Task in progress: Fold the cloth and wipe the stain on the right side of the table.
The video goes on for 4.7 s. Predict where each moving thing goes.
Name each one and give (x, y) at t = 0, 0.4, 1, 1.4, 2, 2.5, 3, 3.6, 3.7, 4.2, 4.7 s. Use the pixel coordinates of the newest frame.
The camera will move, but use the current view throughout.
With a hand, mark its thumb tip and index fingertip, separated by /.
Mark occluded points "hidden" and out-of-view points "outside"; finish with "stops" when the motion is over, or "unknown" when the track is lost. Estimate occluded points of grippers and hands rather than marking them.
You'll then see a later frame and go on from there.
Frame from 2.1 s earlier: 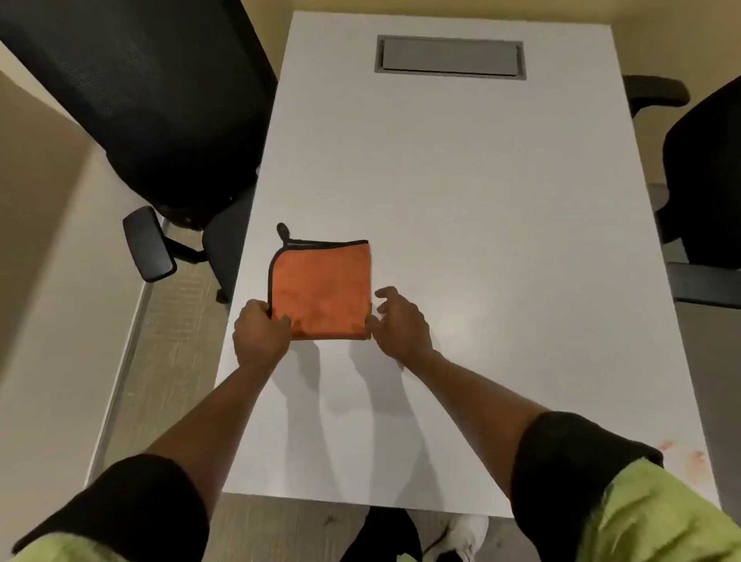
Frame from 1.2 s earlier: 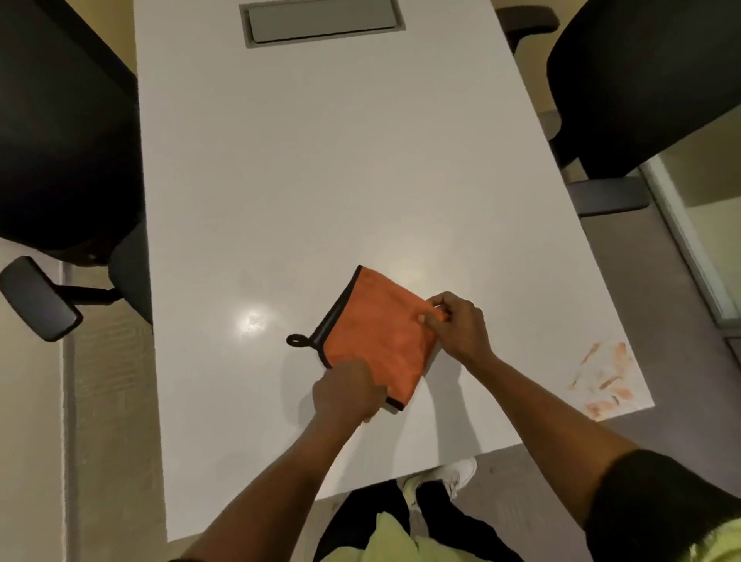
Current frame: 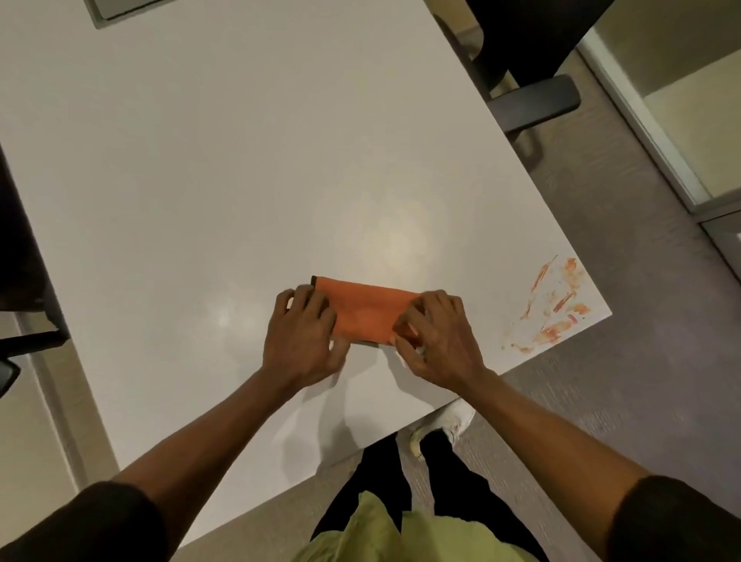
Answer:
orange cloth with black trim: (368, 313) (380, 319) (446, 353) (458, 330) (464, 270) (493, 322) (508, 315) (521, 301) (512, 319) (527, 304) (528, 305)
left hand: (335, 333)/(323, 323) (361, 323)/(370, 284) (443, 298)/(442, 258) (388, 319)/(371, 281) (382, 317)/(371, 282) (415, 334)/(400, 302) (419, 334)/(400, 302) stops
right hand: (403, 334)/(408, 323) (374, 349)/(397, 304) (428, 379)/(454, 332) (422, 322)/(446, 283) (439, 262)/(459, 227) (467, 311)/(488, 275) (484, 303)/(505, 268) (494, 290)/(517, 254) (483, 311)/(506, 274) (497, 297)/(522, 261) (498, 296)/(524, 261)

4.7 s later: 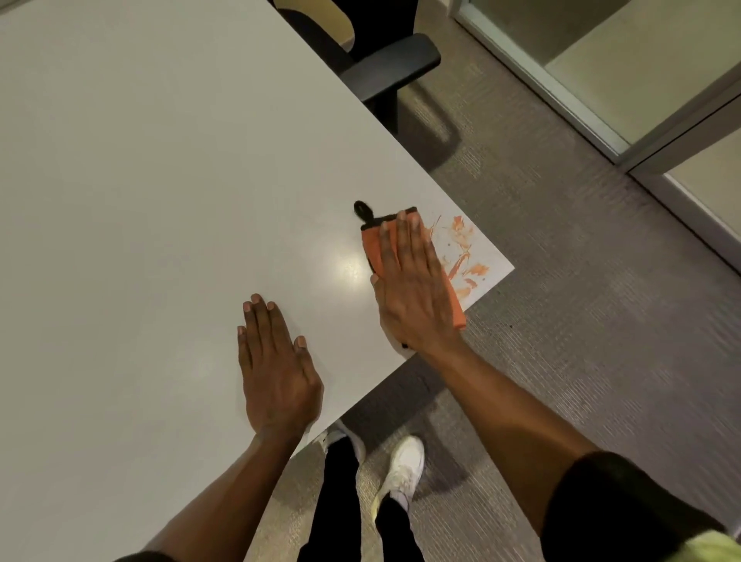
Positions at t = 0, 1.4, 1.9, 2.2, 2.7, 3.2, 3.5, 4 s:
orange cloth with black trim: (412, 276) (416, 282) (403, 300) (381, 286) (396, 252) (406, 263) (416, 305) (414, 315)
left hand: (293, 337)/(263, 303) (294, 337)/(264, 304) (292, 336)/(263, 302) (291, 338)/(262, 304) (291, 337)/(262, 304) (294, 338)/(265, 308) (346, 316)/(309, 288) (347, 315)/(310, 288)
right hand: (377, 273)/(394, 226) (385, 276)/(401, 231) (374, 293)/(381, 246) (348, 285)/(353, 235) (362, 242)/(383, 197) (377, 256)/(391, 210) (399, 307)/(399, 249) (391, 317)/(394, 262)

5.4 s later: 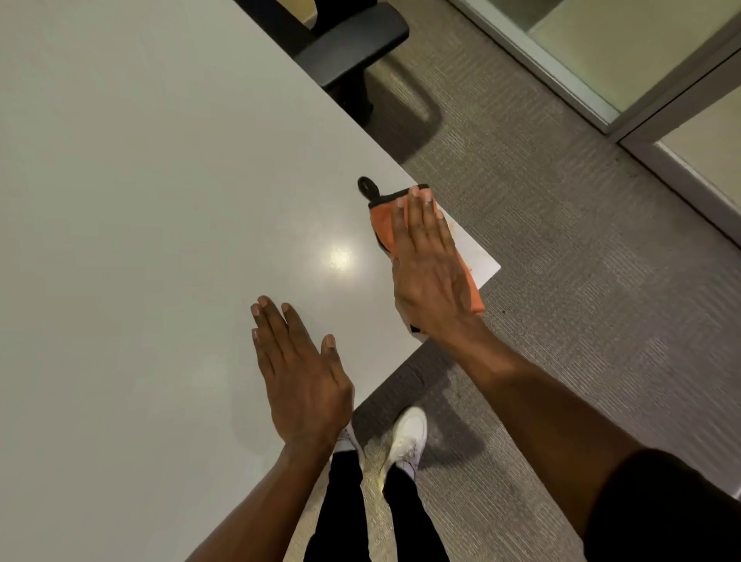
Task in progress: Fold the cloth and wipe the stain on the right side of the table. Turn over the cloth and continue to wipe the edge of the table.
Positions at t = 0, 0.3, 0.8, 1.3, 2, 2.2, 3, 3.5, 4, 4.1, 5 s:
orange cloth with black trim: (425, 256) (436, 310) (425, 322) (408, 291) (411, 289) (417, 240) (444, 241) (442, 259) (444, 240) (439, 253) (436, 261)
right hand: (400, 253)/(409, 198) (417, 310)/(417, 255) (401, 324)/(398, 267) (374, 294)/(379, 236) (382, 292)/(386, 229) (395, 241)/(394, 178) (415, 247)/(425, 183) (411, 263)/(416, 203) (427, 243)/(422, 181) (417, 261)/(415, 201) (461, 286)/(502, 271)

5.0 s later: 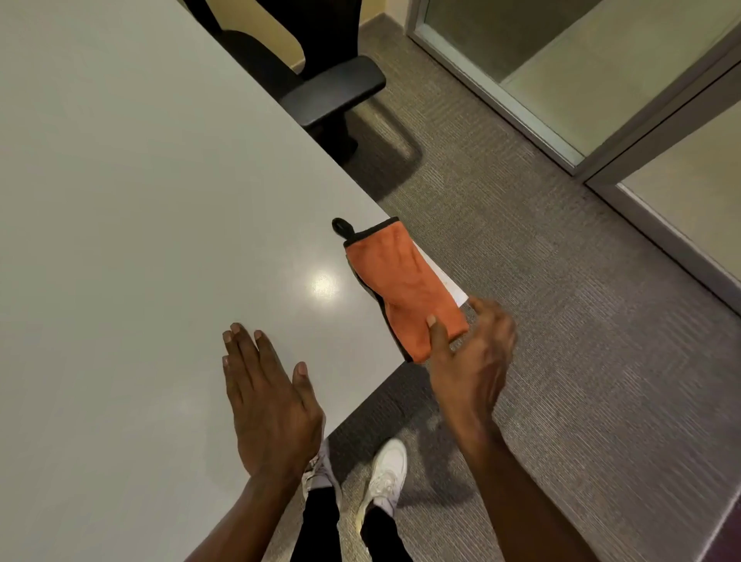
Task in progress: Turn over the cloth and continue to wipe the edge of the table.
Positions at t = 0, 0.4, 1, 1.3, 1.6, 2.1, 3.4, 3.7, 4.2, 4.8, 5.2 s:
orange cloth with black trim: (405, 291) (434, 301) (415, 295) (417, 290) (422, 256) (423, 249) (395, 235) (375, 329) (367, 309) (410, 265) (350, 238)
right hand: (428, 316)/(468, 301) (477, 306)/(486, 302) (410, 354)/(416, 320) (374, 345)/(405, 286) (393, 301)/(413, 251) (397, 289)/(418, 241) (365, 286)/(385, 230) (362, 391)/(366, 328) (347, 365)/(354, 303) (376, 320)/(396, 262) (333, 296)/(341, 237)

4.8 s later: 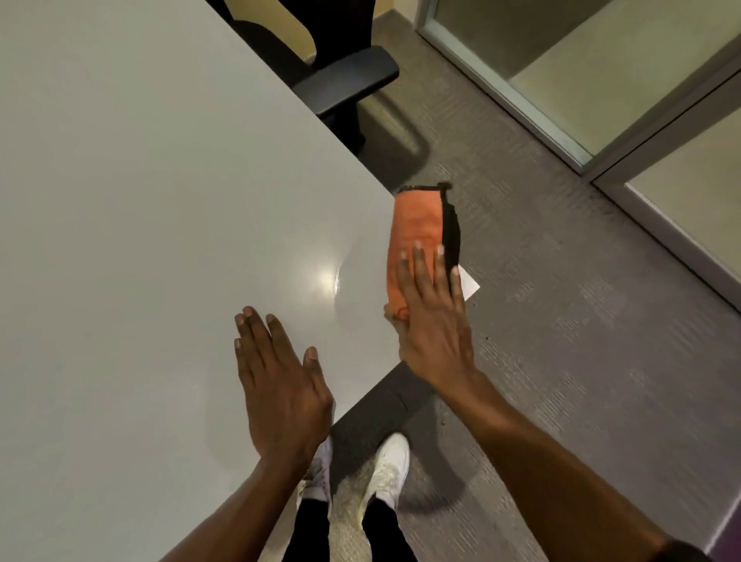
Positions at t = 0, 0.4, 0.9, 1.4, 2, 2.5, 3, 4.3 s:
orange cloth with black trim: (423, 253) (363, 224) (397, 341) (435, 348) (443, 345) (460, 325) (485, 301) (496, 306)
right hand: (387, 307)/(409, 249) (345, 282)/(354, 223) (348, 413)/(381, 338) (392, 360)/(424, 345) (420, 359)/(439, 334) (455, 318)/(451, 308) (458, 310)/(485, 294) (521, 301)/(488, 304)

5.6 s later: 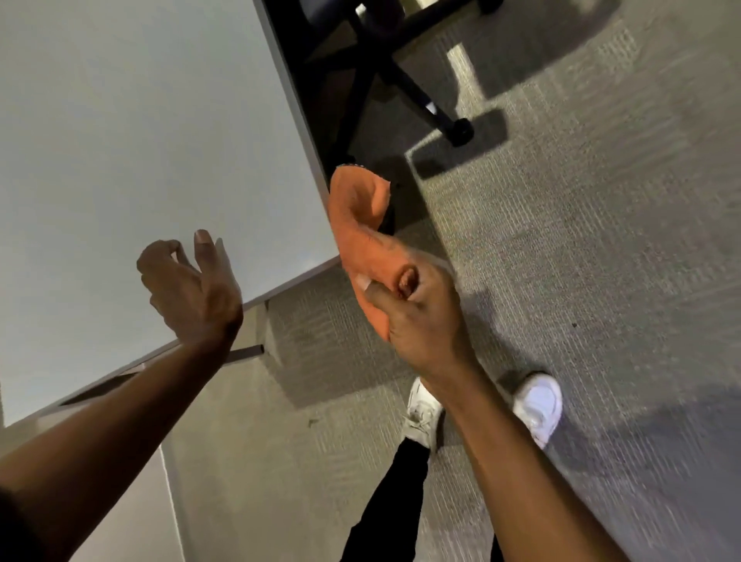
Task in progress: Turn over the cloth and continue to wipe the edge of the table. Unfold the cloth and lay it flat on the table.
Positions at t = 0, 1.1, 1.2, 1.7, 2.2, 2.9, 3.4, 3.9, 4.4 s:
orange cloth with black trim: (368, 243) (328, 158) (333, 170) (321, 154) (352, 239) (285, 301) (191, 369) outside outside
left hand: (200, 235)/(180, 249) (208, 234)/(178, 248) (209, 233)/(181, 247) (210, 231)/(184, 250) (209, 235)/(184, 254) (191, 267)/(178, 245) (164, 310)/(167, 262) outside outside
right hand: (364, 282)/(364, 237) (352, 208)/(323, 140) (351, 228)/(328, 160) (351, 198)/(318, 140) (366, 295)/(343, 217) (267, 317)/(282, 286) (167, 385)/(208, 350) outside outside

